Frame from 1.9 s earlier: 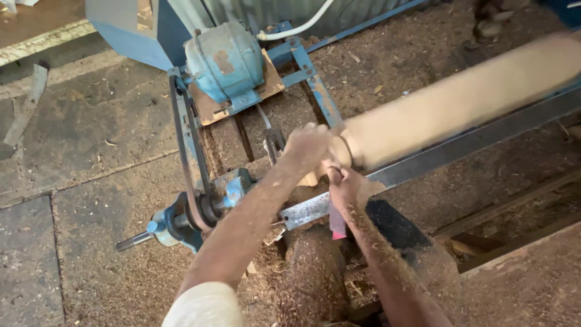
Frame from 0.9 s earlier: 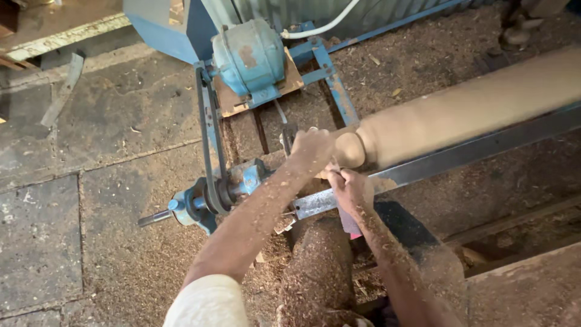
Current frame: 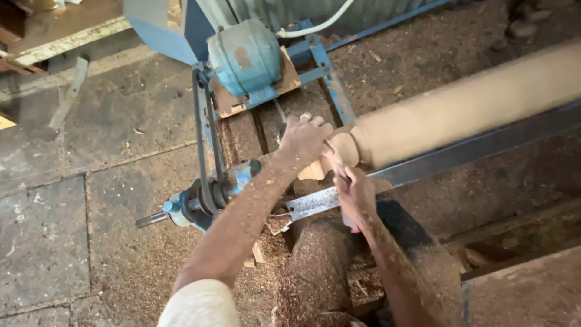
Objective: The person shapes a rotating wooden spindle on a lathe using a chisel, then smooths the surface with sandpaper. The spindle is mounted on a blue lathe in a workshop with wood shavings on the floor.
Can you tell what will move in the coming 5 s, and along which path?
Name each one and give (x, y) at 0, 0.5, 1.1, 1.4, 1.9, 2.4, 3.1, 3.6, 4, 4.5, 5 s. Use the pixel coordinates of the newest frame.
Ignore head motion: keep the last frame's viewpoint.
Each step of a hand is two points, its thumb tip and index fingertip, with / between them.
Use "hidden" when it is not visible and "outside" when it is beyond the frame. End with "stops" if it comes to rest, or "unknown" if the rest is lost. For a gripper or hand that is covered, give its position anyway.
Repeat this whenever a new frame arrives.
reddish sandpaper strip: (340, 169) (324, 165) (323, 168) (326, 170) (344, 204) (328, 180) (326, 225) (325, 225) (318, 228) stops
left hand: (327, 155)/(323, 137) (322, 161)/(323, 147) (323, 148)/(324, 139) (325, 150)/(324, 137) (324, 148)/(323, 148) (320, 158)/(320, 158) (311, 167)/(308, 157) stops
right hand: (338, 173)/(343, 171) (322, 192)/(329, 165) (322, 191)/(328, 167) (326, 183)/(330, 165) (336, 170)/(336, 166) (323, 179)/(328, 183) (312, 175)/(321, 180) (311, 177)/(319, 183) (314, 173)/(317, 179) (313, 176)/(318, 179) (314, 181)/(319, 183)

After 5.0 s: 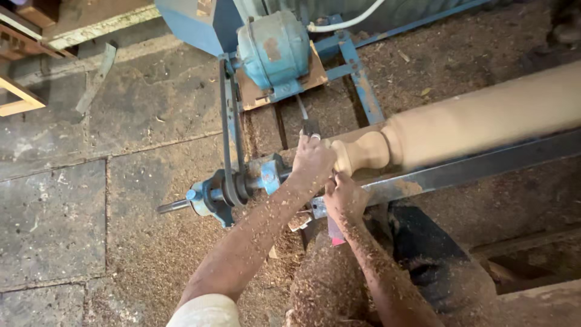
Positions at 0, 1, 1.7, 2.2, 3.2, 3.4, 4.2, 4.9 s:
reddish sandpaper strip: (334, 229) (330, 223) (335, 173) (335, 173) (349, 174) (350, 177) (351, 196) (344, 169)
left hand: (327, 163)/(326, 155) (334, 164)/(333, 156) (324, 161)/(327, 156) (326, 161)/(332, 155) (342, 153)/(346, 145) (350, 144)/(350, 142) (353, 142)/(352, 140) (347, 156)/(346, 154)
right hand: (330, 179)/(335, 180) (336, 170)/(336, 171) (340, 197)/(341, 174) (335, 193)/(339, 172) (344, 172)/(352, 180) (345, 172)/(353, 178) (346, 169)/(354, 182) (340, 182)/(350, 161)

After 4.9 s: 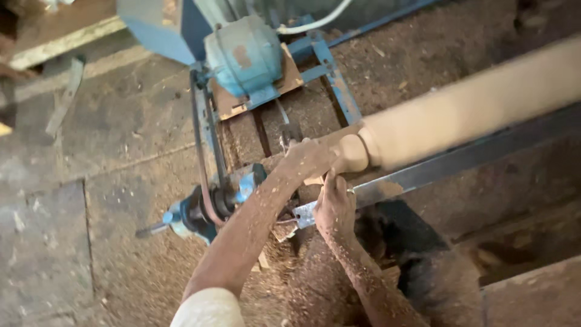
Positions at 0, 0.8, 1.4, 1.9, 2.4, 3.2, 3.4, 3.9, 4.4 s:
reddish sandpaper strip: (327, 176) (329, 170) (328, 173) (326, 168) (306, 143) (321, 170) (320, 172) (344, 163) (342, 172)
left hand: (329, 163)/(328, 160) (335, 152)/(336, 138) (332, 150)/(325, 144) (316, 167)/(321, 159) (303, 184)/(313, 171) (316, 160)/(317, 155) (315, 160)/(314, 155) (338, 150)/(338, 146) (325, 162)/(321, 161)
right hand: (324, 190)/(330, 169) (326, 197)/(334, 171) (334, 188)/(333, 166) (327, 192)/(330, 177) (320, 197)/(325, 179) (318, 179)/(324, 186) (316, 178)/(321, 182) (338, 167)/(343, 174) (335, 173)/(339, 168)

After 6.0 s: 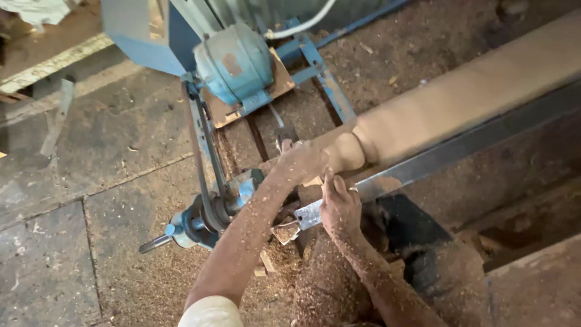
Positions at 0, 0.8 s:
reddish sandpaper strip: (324, 173) (349, 172)
left hand: (322, 165)/(318, 163) (283, 216)/(280, 205)
right hand: (327, 192)/(329, 168) (379, 209)/(375, 200)

